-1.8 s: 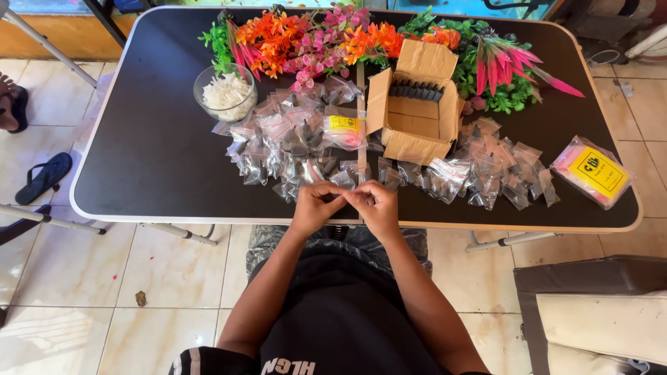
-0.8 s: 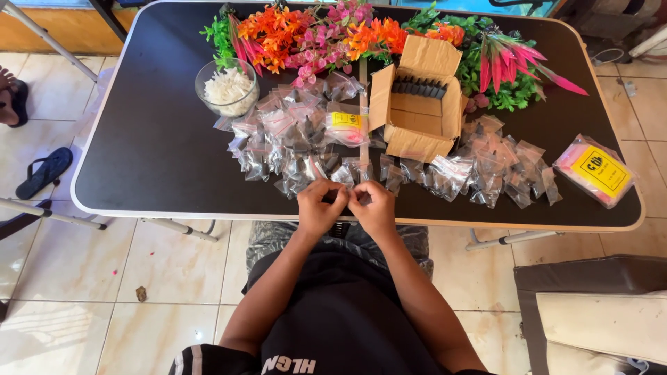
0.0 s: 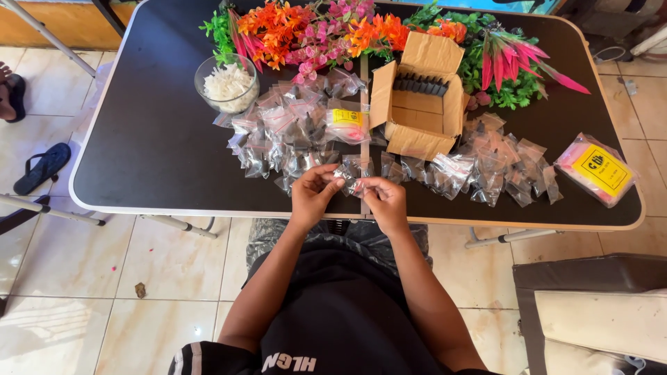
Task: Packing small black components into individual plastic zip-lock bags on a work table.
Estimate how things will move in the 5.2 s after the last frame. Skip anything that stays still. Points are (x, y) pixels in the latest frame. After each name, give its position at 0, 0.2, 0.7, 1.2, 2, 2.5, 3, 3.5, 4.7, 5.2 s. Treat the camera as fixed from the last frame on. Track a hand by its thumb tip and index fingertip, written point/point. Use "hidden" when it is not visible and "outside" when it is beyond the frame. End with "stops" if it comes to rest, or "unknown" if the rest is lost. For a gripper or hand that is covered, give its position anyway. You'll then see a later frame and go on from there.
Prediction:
small black component: hidden hidden hidden hidden hidden hidden hidden (402, 79) (365, 184) (361, 185)
left hand: (344, 183)/(336, 165) (340, 180)/(332, 164) (342, 180)/(333, 162) (339, 178)/(332, 162) (362, 196)/(355, 172) (361, 198)/(358, 178) (355, 187)/(352, 170) (351, 187)/(345, 167) (362, 201)/(353, 174) (361, 201)/(355, 177)
right hand: (364, 190)/(357, 179) (364, 184)/(365, 177) (351, 188)/(357, 179) (363, 179)/(362, 178) (357, 183)/(353, 187) (360, 183)/(354, 195) (416, 118)/(419, 114) (403, 82)/(401, 73) (376, 179)/(379, 179) (366, 184)/(369, 182)

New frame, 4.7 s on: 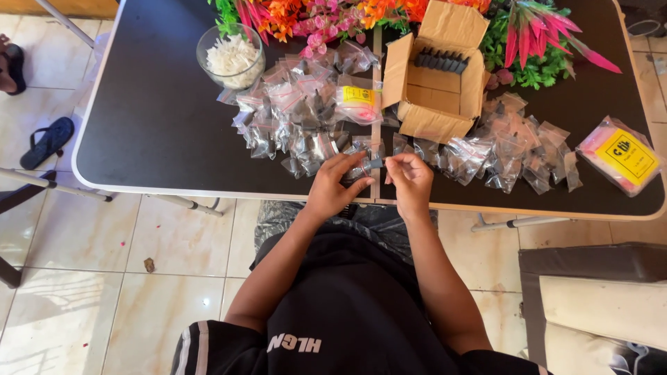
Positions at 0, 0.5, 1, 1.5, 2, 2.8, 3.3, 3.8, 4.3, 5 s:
small black component: (376, 162) (372, 164) (362, 167) (352, 174) (347, 177) (349, 176) (346, 174) hidden hidden (362, 172)
left hand: (373, 180)/(365, 152) (373, 181)/(366, 155) (371, 179)/(362, 154) (369, 181)/(364, 156) (367, 181)/(363, 160) (367, 181)/(367, 157) (363, 180)/(362, 153) (363, 177)/(363, 154) (359, 168)/(359, 152) (359, 166)/(356, 155)
right hand: (388, 158)/(392, 158) (378, 163)/(381, 161) (372, 169)/(371, 171) (366, 176)/(365, 173) (358, 181)/(358, 178) (368, 169)/(365, 174) (363, 177)/(364, 176) (368, 172)/(368, 175) (368, 173)/(367, 175) (375, 169)/(375, 169)

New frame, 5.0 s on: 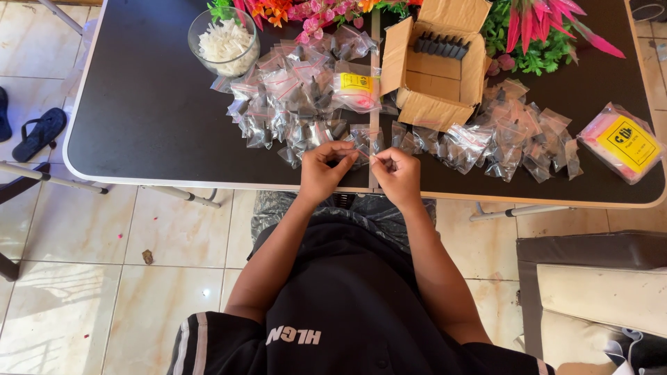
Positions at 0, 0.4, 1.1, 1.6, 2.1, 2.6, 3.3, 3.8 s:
small clear zip-lock bag: hidden hidden hidden hidden hidden hidden (366, 146) (361, 158)
left hand: (357, 156)/(354, 144) (350, 153)/(348, 143) (353, 154)/(351, 144) (353, 156)/(351, 145) (353, 156)/(351, 146) (353, 156)/(352, 146) (365, 164)/(364, 156) (357, 159)/(358, 158)
right hand: (373, 158)/(373, 159) (375, 158)/(375, 158) (375, 136)/(375, 133) (366, 105)/(362, 93) (364, 99)/(365, 102) (367, 103)/(374, 108) (365, 152)/(375, 148) (353, 155)/(361, 156)

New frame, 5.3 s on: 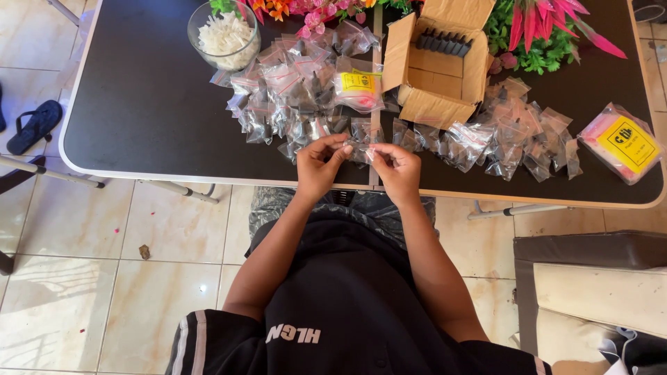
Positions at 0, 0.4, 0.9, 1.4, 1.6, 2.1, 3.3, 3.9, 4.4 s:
small clear zip-lock bag: (360, 153) (360, 154) (363, 161) (367, 166) (368, 166) (370, 171) (363, 167) stops
small black component: hidden hidden hidden hidden hidden hidden (423, 42) (405, 95) (388, 145)
left hand: (351, 149)/(346, 137) (349, 148)/(345, 133) (375, 179)/(362, 134) (373, 176)/(372, 155) (374, 179)/(373, 155) (376, 178)/(372, 164) (375, 181)/(364, 158) (374, 179)/(363, 155) (376, 174)/(364, 154)
right hand: (370, 152)/(370, 145) (366, 156)/(368, 146) (369, 159)/(369, 149) (364, 169)/(368, 155) (367, 165)/(372, 149) (368, 176)/(370, 148) (431, 30)/(433, 25) (429, 33)/(427, 37) (405, 143)/(408, 142)

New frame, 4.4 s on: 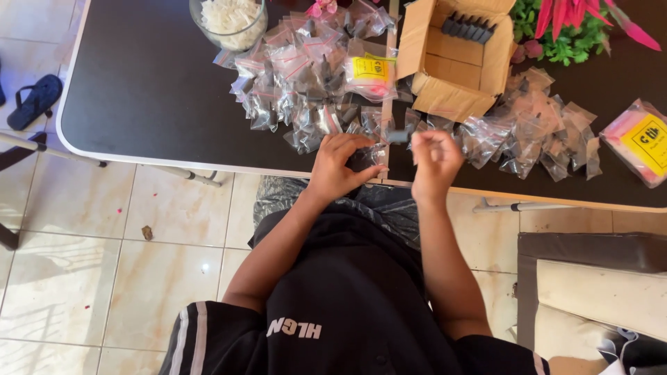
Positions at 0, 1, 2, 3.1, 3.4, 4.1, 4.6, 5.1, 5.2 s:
small black component: (398, 136) (371, 160) (363, 163) (364, 155) (361, 160) (363, 158) stops
left hand: (384, 168)/(373, 146) (381, 170)/(372, 149) (380, 173)/(380, 146) (377, 165)/(373, 142) (380, 171)/(378, 151) (370, 165)/(377, 146) stops
right hand: (416, 136)/(419, 134) (382, 159)/(380, 161) (380, 157)/(376, 162) (384, 155)/(380, 154) (382, 154)/(380, 154) (379, 157)/(375, 159) (380, 156)/(376, 156) stops

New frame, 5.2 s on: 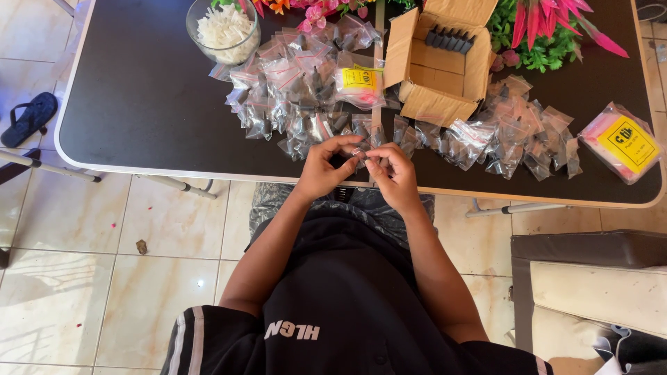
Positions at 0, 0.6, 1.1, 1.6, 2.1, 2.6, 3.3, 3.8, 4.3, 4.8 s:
left hand: (359, 162)/(363, 139) (364, 165)/(361, 139) (361, 160)/(362, 138) (363, 166)/(362, 141) (364, 162)/(363, 139) (358, 154)/(358, 132) (357, 148)/(355, 136) (349, 142)/(347, 133) stops
right hand: (368, 160)/(367, 155) (368, 161)/(370, 150) (361, 168)/(367, 151) (359, 167)/(363, 155) (365, 161)/(367, 158) (368, 156)/(368, 155) (374, 150)/(373, 145) (388, 138)/(387, 127) (372, 106)/(362, 100) (374, 87)/(372, 71)

